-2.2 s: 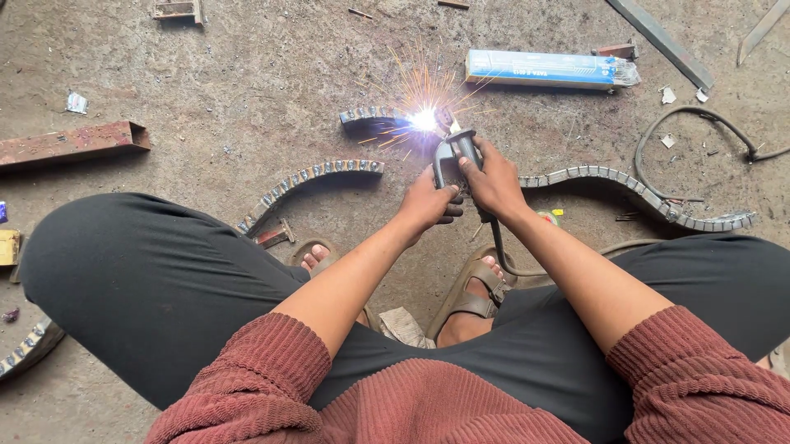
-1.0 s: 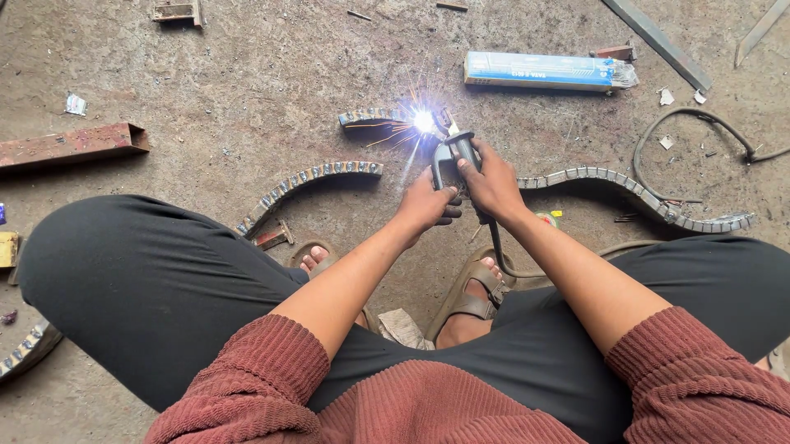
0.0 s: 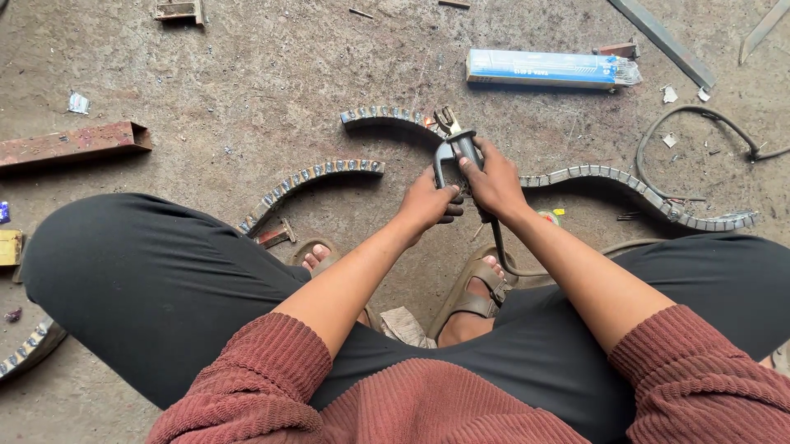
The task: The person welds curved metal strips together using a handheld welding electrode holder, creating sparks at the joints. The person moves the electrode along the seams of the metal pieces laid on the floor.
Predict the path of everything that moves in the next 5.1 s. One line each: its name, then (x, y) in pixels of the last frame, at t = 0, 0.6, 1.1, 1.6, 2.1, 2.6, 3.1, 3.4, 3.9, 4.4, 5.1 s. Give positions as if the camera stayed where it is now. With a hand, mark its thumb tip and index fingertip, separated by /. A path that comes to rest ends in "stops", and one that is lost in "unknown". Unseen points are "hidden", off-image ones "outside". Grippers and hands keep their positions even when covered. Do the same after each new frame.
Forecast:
black welding electrode holder: (464, 144) (467, 145) (477, 208) (509, 130) hidden hidden hidden hidden hidden hidden outside
left hand: (454, 189)/(450, 169) (456, 189)/(452, 173) (461, 205)/(453, 185) (466, 171)/(458, 145) outside outside outside outside outside (474, 176)/(475, 142) (512, 212)/(514, 193)
right hand: (463, 161)/(475, 138) (464, 160)/(477, 136) (467, 178)/(483, 153) (483, 154)/(511, 109) outside (76, 252)/(144, 225) (419, 124)/(420, 113) (511, 78)/(520, 81) outside (571, 33)/(601, 6) (567, 98)/(606, 67)

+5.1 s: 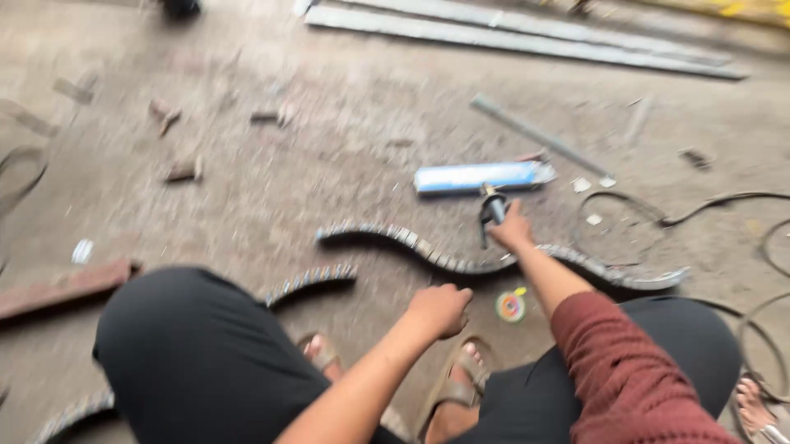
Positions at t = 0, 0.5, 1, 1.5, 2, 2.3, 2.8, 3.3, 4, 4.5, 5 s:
black welding electrode holder: (495, 211) (644, 181) (501, 246) (457, 226) (450, 223) stops
left hand: (462, 315)/(461, 301) (449, 215)/(454, 211) (436, 237)/(455, 251) (448, 267)/(446, 263) (452, 274)/(448, 268) (453, 276)/(449, 271) (451, 274)/(448, 271) stops
right hand: (491, 228)/(511, 206) (476, 193)/(492, 172) (462, 229)/(461, 232) (445, 269)/(462, 227) (445, 277)/(455, 230) (442, 279)/(456, 232) (450, 277)/(453, 234) stops

